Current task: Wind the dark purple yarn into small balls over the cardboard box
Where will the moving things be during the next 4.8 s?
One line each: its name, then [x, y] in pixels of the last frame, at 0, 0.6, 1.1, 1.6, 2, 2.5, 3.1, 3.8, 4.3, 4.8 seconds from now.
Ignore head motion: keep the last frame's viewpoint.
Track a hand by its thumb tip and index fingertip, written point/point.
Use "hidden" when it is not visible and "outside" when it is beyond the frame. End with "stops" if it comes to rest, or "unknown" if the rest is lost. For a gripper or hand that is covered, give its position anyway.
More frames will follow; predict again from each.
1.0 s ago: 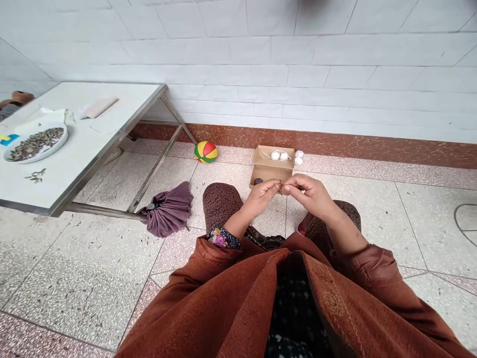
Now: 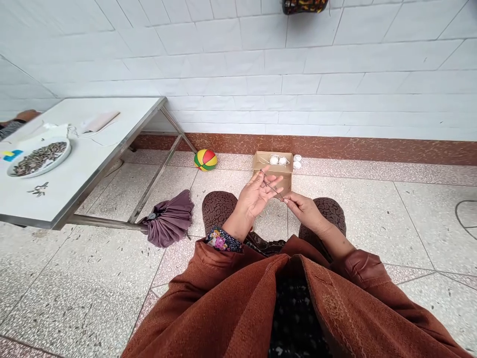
dark purple yarn bundle: [271, 186] [281, 191] [270, 187] [263, 189] [272, 192] [272, 192] [279, 200] [277, 199] [261, 191] [273, 197]
left hand: [264, 171]/[268, 164] [284, 188]/[291, 188] [266, 178]/[271, 173] [254, 177]/[258, 172] [273, 185]/[278, 183] [274, 186]/[280, 179] [281, 199]/[290, 193] [278, 199]/[285, 191] [259, 186]/[257, 174] [276, 193]/[279, 183]
right hand: [282, 200]/[280, 205] [282, 177]/[283, 182] [280, 196]/[281, 202] [273, 210]/[275, 215] [276, 197]/[274, 199] [278, 194]/[277, 200] [280, 183]/[280, 188] [278, 191]/[276, 194] [276, 206]/[277, 211] [272, 182]/[271, 186]

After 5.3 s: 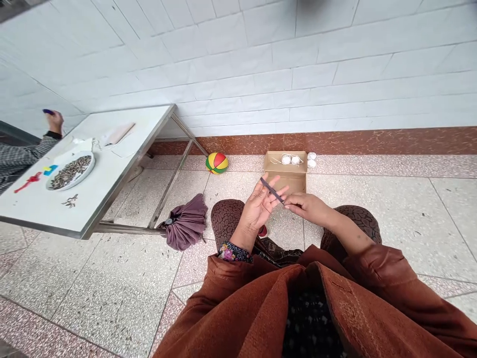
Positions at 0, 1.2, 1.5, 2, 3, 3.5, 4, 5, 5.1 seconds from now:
dark purple yarn bundle: [272, 191] [280, 174] [277, 170] [267, 155] [276, 160] [286, 171] [283, 169] [282, 158] [280, 156]
left hand: [269, 186]/[267, 171] [278, 172]/[288, 164] [272, 162]/[283, 156] [262, 151]/[264, 142] [270, 154]/[276, 148] [282, 165]/[297, 166] [279, 163]/[292, 165] [276, 161]/[279, 163] [272, 158]/[275, 157]
right hand: [284, 206]/[281, 207] [280, 166]/[280, 170] [279, 161]/[279, 165] [280, 169]/[280, 174] [284, 174]/[285, 178] [288, 158]/[292, 164] [288, 164]/[287, 171] [292, 153]/[294, 163] [289, 156]/[292, 165]

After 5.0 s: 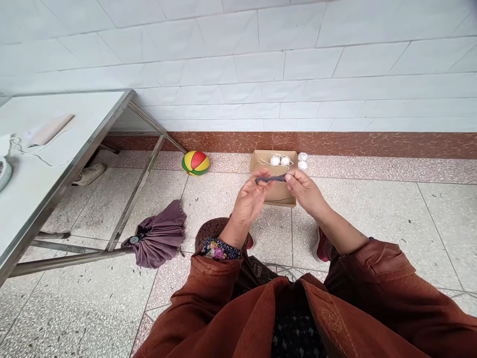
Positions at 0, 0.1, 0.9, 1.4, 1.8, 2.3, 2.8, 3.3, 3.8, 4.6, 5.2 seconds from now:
dark purple yarn bundle: [271, 179] [268, 177] [268, 177] [268, 180] [274, 186] [279, 186] [277, 182] [281, 189] [273, 185] [273, 186] [269, 189]
left hand: [264, 188]/[267, 187] [258, 182]/[262, 177] [264, 176]/[263, 170] [267, 177]/[257, 175] [277, 185]/[266, 170] [280, 185]/[274, 177] [278, 184]/[277, 181] [281, 189]/[279, 189] [277, 186]/[269, 187] [275, 190]/[270, 189] [278, 191]/[273, 190]
right hand: [284, 174]/[285, 184] [280, 176]/[283, 185] [276, 184]/[282, 194] [275, 186]/[280, 195] [278, 190]/[275, 189] [280, 186]/[278, 184] [279, 183]/[279, 182] [289, 175]/[287, 179] [277, 191]/[274, 194] [279, 185]/[277, 190] [278, 189]/[276, 193]

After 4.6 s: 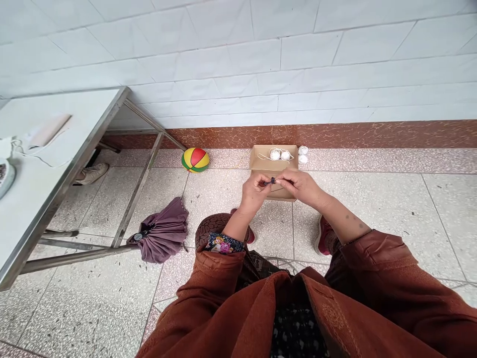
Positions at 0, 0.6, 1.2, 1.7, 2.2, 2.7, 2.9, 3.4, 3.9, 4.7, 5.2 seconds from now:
dark purple yarn bundle: [271, 181] [267, 184] [268, 178] [276, 180] [281, 184] [271, 177] [280, 183] [278, 167] [277, 159] [280, 165] [279, 159]
left hand: [274, 185]/[269, 184] [277, 186]/[271, 185] [270, 181]/[265, 178] [279, 184]/[268, 180] [280, 186]/[274, 183] [272, 180]/[267, 178] [279, 185]/[273, 182] [280, 170]/[273, 167] [279, 162]/[273, 159] [281, 167]/[277, 166] [277, 161]/[272, 159]
right hand: [277, 180]/[275, 185] [276, 184]/[274, 188] [271, 191]/[270, 195] [273, 183]/[273, 188] [282, 172]/[280, 176] [272, 187]/[272, 191] [284, 171]/[283, 176] [278, 162]/[277, 165] [278, 168]/[275, 171] [282, 164]/[279, 167] [279, 169]/[277, 172]

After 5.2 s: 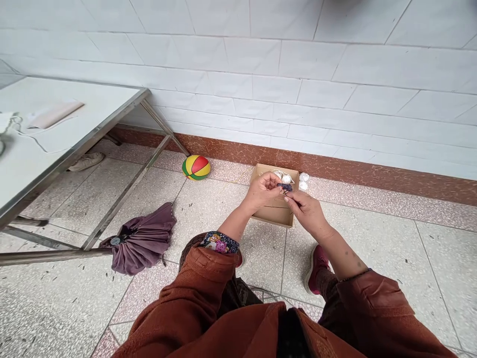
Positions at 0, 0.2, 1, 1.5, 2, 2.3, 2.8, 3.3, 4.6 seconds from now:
dark purple yarn bundle: [286, 187] [287, 191] [290, 197] [287, 189] [295, 203] [287, 189] [289, 197] [292, 196] [289, 200]
left hand: [285, 189]/[279, 186] [285, 194]/[282, 191] [288, 199]/[285, 196] [284, 191]/[280, 188] [293, 204]/[289, 198] [284, 189]/[279, 186] [287, 197]/[285, 194] [292, 199]/[287, 193] [290, 201]/[284, 198]
right hand: [286, 197]/[282, 199] [292, 192]/[289, 195] [296, 190]/[292, 192] [280, 203]/[276, 205] [292, 191]/[288, 197] [280, 203]/[277, 207] [296, 189]/[293, 194] [290, 195]/[287, 199] [298, 193]/[294, 196]

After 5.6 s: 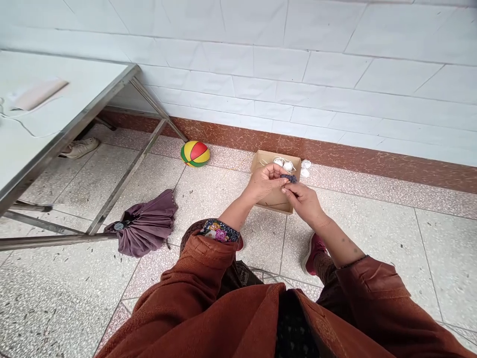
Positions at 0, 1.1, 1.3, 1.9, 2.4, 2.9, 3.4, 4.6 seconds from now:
dark purple yarn bundle: [289, 178] [284, 192] [280, 180] [289, 191] [278, 179] [287, 187] [289, 194] [282, 179]
left hand: [290, 181]/[285, 177] [281, 194]/[275, 188] [279, 185]/[271, 179] [289, 195]/[282, 183] [275, 183]/[272, 178] [284, 190]/[274, 185] [283, 196]/[279, 193] [278, 185]/[276, 177]
right hand: [284, 188]/[280, 191] [281, 177]/[278, 180] [271, 188]/[268, 190] [284, 180]/[282, 186] [275, 192]/[271, 195] [279, 183]/[278, 188] [289, 182]/[286, 187] [279, 195]/[277, 196]

